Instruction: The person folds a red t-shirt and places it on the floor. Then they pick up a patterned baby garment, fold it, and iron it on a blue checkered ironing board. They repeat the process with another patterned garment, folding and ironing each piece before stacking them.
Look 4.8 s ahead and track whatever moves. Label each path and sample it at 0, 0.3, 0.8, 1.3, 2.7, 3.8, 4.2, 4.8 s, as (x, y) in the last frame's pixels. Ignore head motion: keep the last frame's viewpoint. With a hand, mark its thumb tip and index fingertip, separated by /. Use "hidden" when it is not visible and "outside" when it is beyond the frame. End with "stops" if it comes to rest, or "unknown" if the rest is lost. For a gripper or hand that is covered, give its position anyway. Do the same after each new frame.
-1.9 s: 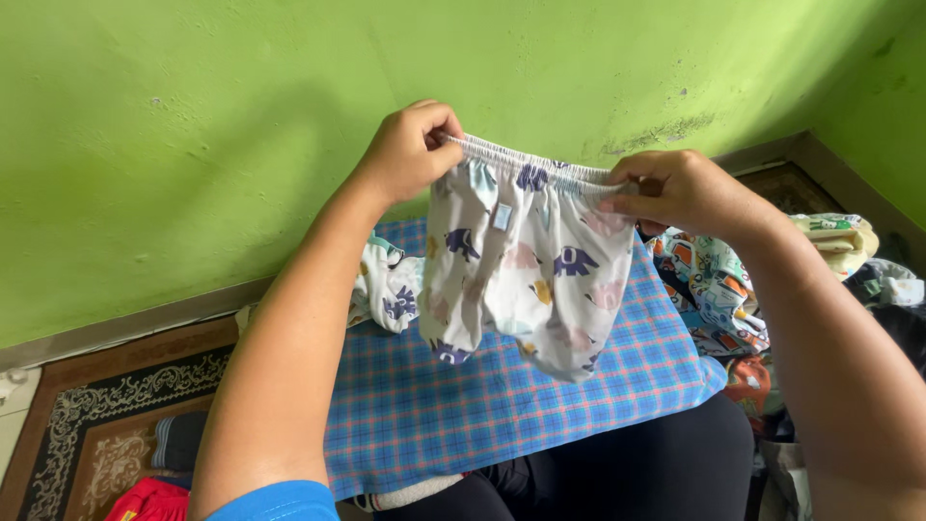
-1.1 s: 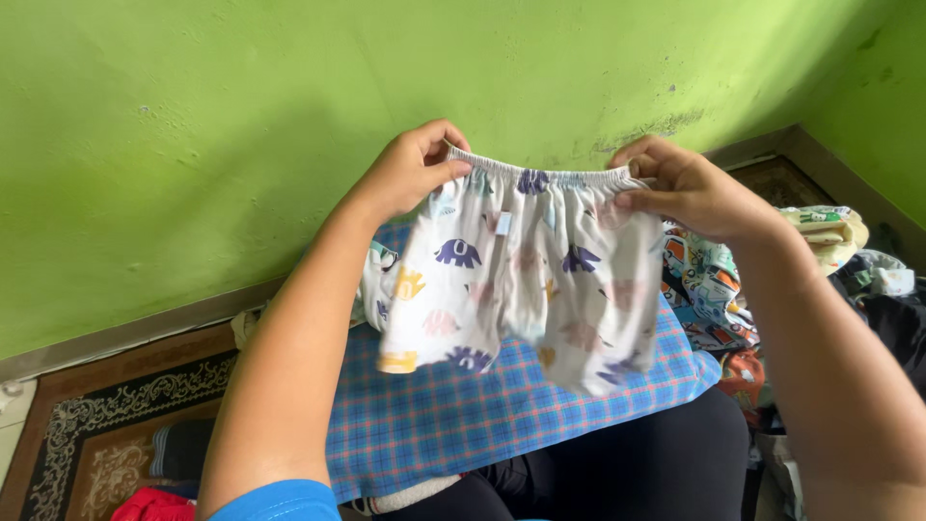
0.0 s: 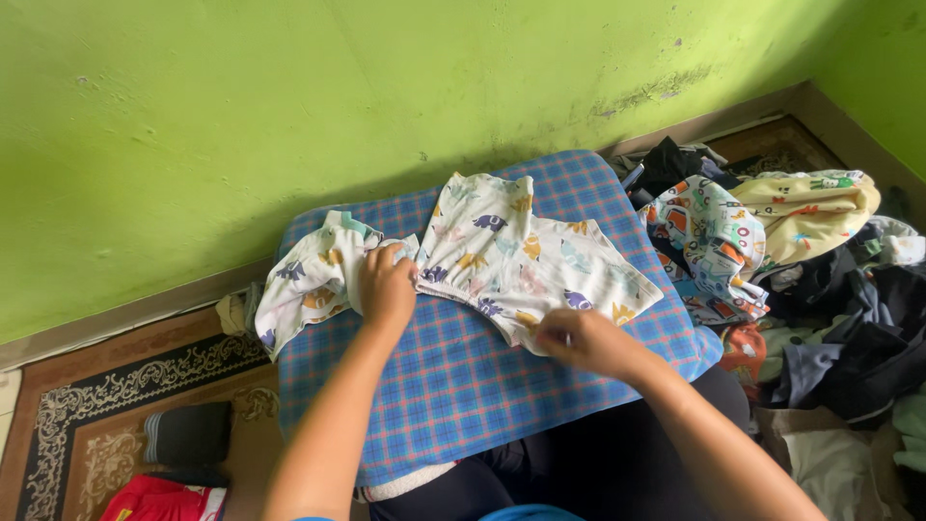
white elephant-print baby shorts: (521, 263) (518, 249) (515, 265) (513, 268) (531, 235) (503, 245) (498, 251) (485, 254)
left hand: (408, 275)/(413, 275) (508, 301)/(491, 261) (479, 310)/(428, 296) (503, 309)/(482, 316) (464, 250)/(455, 239) (435, 266)/(437, 284) (452, 272)/(437, 291) (422, 284)/(422, 287)
right hand: (543, 345)/(538, 339) (507, 298)/(502, 257) (553, 224)/(544, 203) (538, 239)/(545, 229) (565, 153)/(562, 127) (566, 189)/(574, 195) (570, 255)/(586, 264) (551, 261)/(569, 266)

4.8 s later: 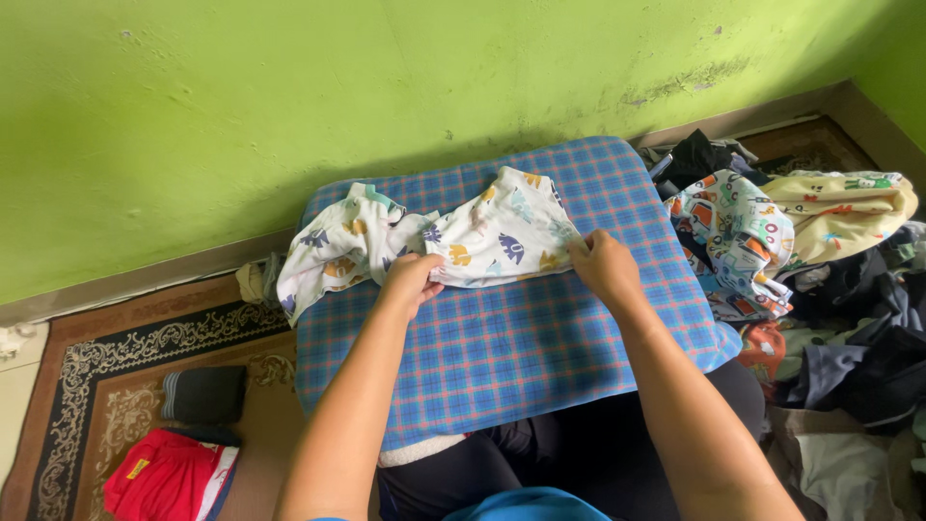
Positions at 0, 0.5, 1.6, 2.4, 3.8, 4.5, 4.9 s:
white elephant-print baby shorts: (503, 233) (504, 235) (543, 197) (525, 194) (543, 194) stops
white elephant-print baby shirt with teal collar: (350, 246) (350, 246) (350, 246) (350, 246) (456, 222) (509, 263) (520, 245)
left hand: (440, 259)/(440, 262) (443, 254)/(436, 260) (483, 248)/(469, 223) (543, 253)/(498, 192) (401, 173)/(398, 165) (500, 237)/(505, 220) (504, 226)/(500, 217)
right hand: (570, 242)/(586, 249) (563, 261)/(583, 247) (615, 217)/(631, 201) (542, 188)/(560, 146) (491, 210)/(489, 190) (574, 231)/(563, 224) (614, 183)/(611, 173)

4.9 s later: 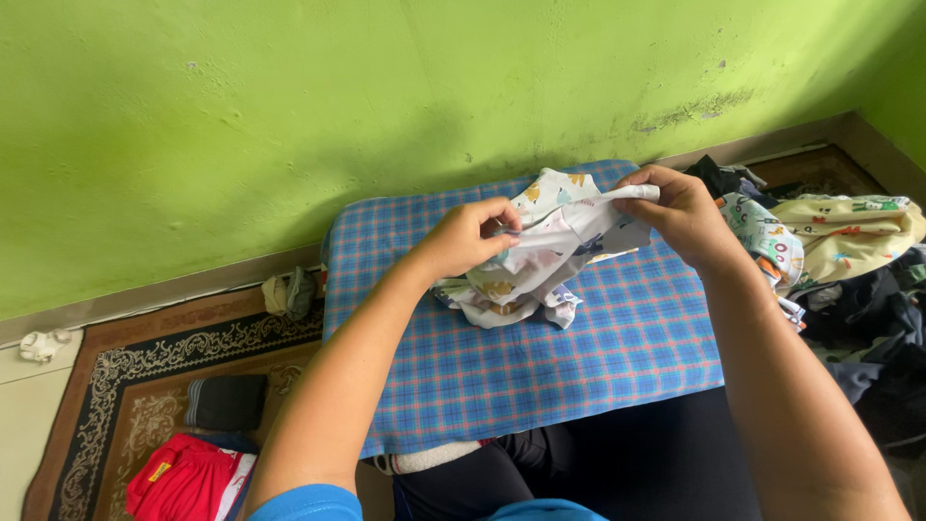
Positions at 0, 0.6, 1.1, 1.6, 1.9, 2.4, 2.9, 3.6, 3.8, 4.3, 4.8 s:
white elephant-print baby shirt with teal collar: (532, 260) (535, 285) (527, 298) (524, 300) (523, 300) (523, 300) (530, 300) (539, 298) (529, 293) (519, 296) (513, 268)
left hand: (517, 243)/(513, 235) (512, 283)/(517, 278) (530, 272)/(520, 268) (541, 282)/(538, 283) (537, 275)/(538, 277) (533, 274)/(535, 276) (538, 280)/(539, 272) (547, 282)/(543, 274) (529, 272)/(528, 270) (524, 269)/(530, 269) (525, 219)/(531, 213)
right hand: (621, 203)/(618, 194) (603, 248)/(593, 228) (544, 285)/(538, 272) (550, 285)/(550, 272) (549, 288)/(549, 276) (547, 282)/(545, 265) (547, 283)/(551, 271) (554, 267)/(548, 273) (546, 265)/(553, 259) (535, 280)/(536, 261) (539, 274)/(560, 225)

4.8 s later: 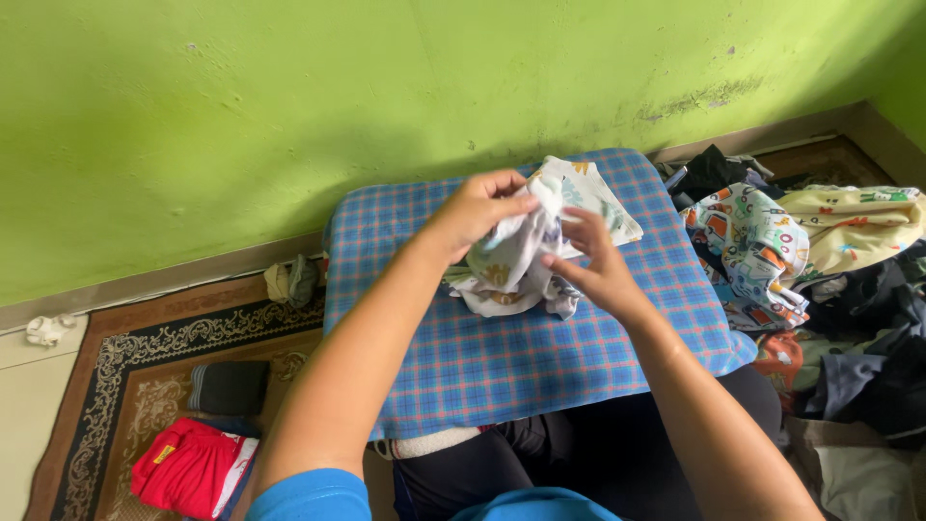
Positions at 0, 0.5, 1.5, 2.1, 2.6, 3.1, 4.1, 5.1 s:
white elephant-print baby shirt with teal collar: (518, 252) (530, 172) (534, 107) (536, 249) (530, 257) (536, 261) (538, 257) (538, 244)
left hand: (532, 203)/(538, 198) (435, 81)/(436, 74) (426, 134)/(402, 121) (454, 339)/(457, 332) (449, 237)/(432, 239) (436, 240)/(427, 238) (495, 233)/(465, 205) (505, 264)/(472, 232)
right hand: (545, 260)/(567, 211) (623, 155)/(628, 143) (741, 87)/(748, 80) (662, 313)/(659, 305) (567, 208)/(563, 190) (592, 207)/(606, 177) (553, 252)/(558, 217) (624, 242)/(633, 235)

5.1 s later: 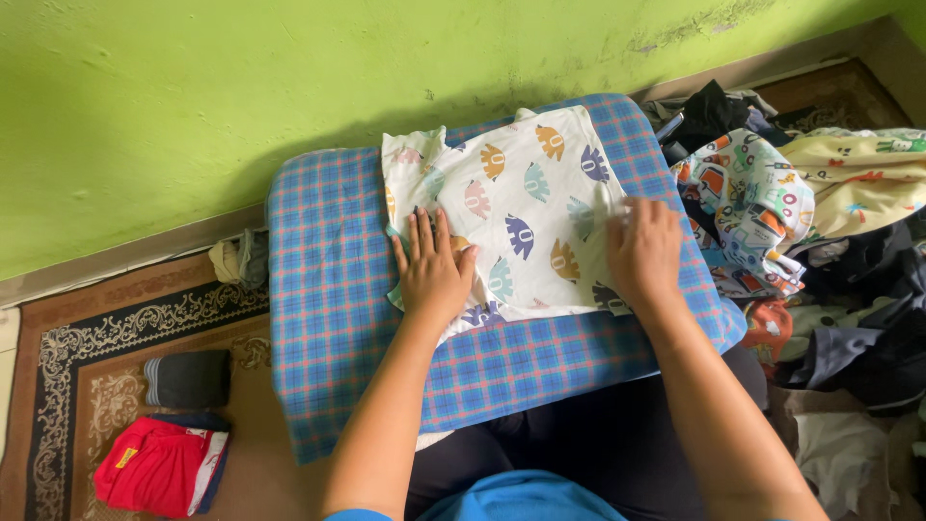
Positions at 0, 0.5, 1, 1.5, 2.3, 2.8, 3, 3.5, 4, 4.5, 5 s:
white elephant-print baby shirt with teal collar: (514, 224) (513, 227) (513, 228) (515, 225) (508, 200) (502, 196) (502, 197) (500, 200) (503, 199) (506, 197) (507, 191)
left hand: (475, 249)/(436, 212) (472, 247)/(432, 209) (462, 308)/(438, 264) (439, 309)/(424, 291) (390, 246)/(397, 250) (408, 250)/(412, 260) (412, 250)/(416, 260) (416, 268)/(406, 252) (406, 272)/(408, 264) (410, 274)/(409, 272) (399, 258)/(400, 250)
right hand: (614, 220)/(625, 210) (634, 226)/(650, 231) (552, 294)/(563, 241) (631, 315)/(613, 283) (605, 185)/(622, 154) (407, 275)/(415, 251) (405, 271)/(412, 248) (415, 274)/(421, 253) (413, 291)/(404, 286) (614, 203)/(631, 191) (623, 212)/(642, 207)

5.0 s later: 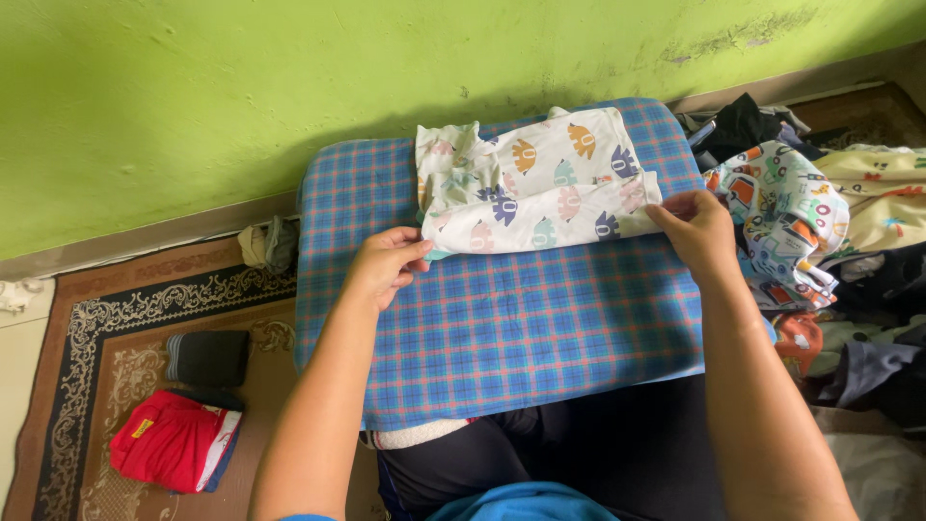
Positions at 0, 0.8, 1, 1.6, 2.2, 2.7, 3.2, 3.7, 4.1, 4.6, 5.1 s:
white elephant-print baby shirt with teal collar: (535, 185) (532, 186) (534, 184) (535, 201) (538, 201) (543, 204) (534, 201) (535, 201) (541, 204) (542, 217) (540, 220)
left hand: (428, 246)/(428, 240) (424, 240)/(431, 243) (420, 239)/(428, 241) (435, 276)/(422, 270) (486, 275)/(437, 229) (466, 267)/(462, 252) (440, 242)/(428, 247) (471, 263)/(460, 219) (477, 233)/(458, 193) (455, 181)/(420, 158) (431, 146)/(430, 142)
right hand: (650, 210)/(669, 206) (653, 185)/(668, 180) (662, 180)/(676, 175) (649, 223)/(663, 200) (478, 238)/(465, 204) (478, 224)/(479, 203) (510, 274)/(489, 267) (481, 270)/(470, 231) (497, 246)/(492, 197) (601, 144)/(606, 114) (613, 138)/(624, 125)

